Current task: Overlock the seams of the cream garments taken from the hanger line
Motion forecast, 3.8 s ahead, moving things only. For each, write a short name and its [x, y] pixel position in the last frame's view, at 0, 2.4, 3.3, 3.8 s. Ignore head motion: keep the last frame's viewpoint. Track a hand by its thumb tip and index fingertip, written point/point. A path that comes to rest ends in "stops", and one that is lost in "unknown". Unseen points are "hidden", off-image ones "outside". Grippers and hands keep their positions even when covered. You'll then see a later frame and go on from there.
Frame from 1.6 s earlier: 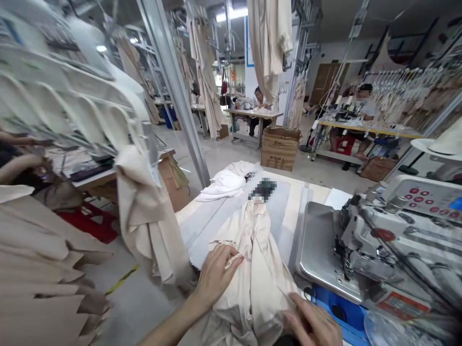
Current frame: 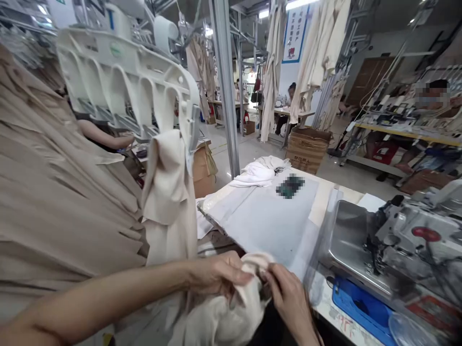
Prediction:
cream garment: [227, 309] [321, 312] [325, 322] [346, 317]
left hand: [246, 280]/[238, 292] [353, 306]/[329, 299] [348, 296]/[324, 293] [383, 259]/[378, 269]
right hand: [275, 274]/[272, 278] [335, 310]/[336, 285] [344, 309]/[335, 312] [335, 297]/[336, 300]

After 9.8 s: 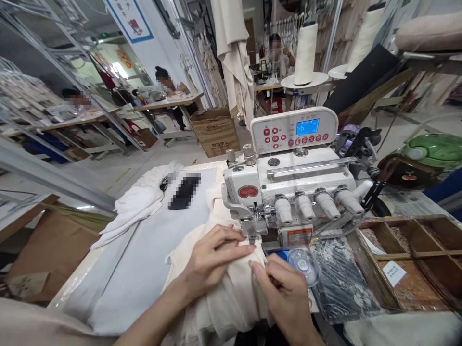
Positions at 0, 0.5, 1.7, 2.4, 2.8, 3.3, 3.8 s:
cream garment: [217, 284] [173, 292] [186, 300] [194, 283] [190, 284] [188, 304] outside
left hand: [229, 246]/[250, 242] [118, 237]/[120, 224] [233, 257]/[242, 253] [231, 198]/[232, 208] [254, 338]/outside outside unknown
right hand: [254, 269]/[266, 303] [235, 311]/[245, 333] [233, 295]/[245, 319] [243, 268]/[251, 298] outside outside unknown

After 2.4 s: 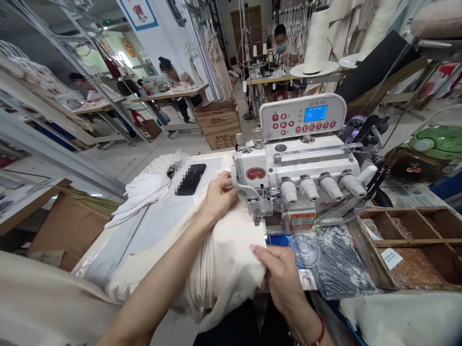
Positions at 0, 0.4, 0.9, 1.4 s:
cream garment: [206, 255] [201, 257] [198, 275] [193, 331]
left hand: [240, 183]/[240, 192] [259, 304]/[246, 329] outside outside
right hand: [251, 244]/[256, 271] [248, 345]/outside outside outside

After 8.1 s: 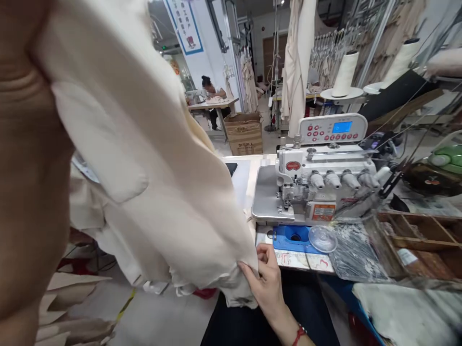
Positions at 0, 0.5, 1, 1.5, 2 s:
cream garment: [155, 163] [184, 187] [216, 215] [229, 213] [228, 208]

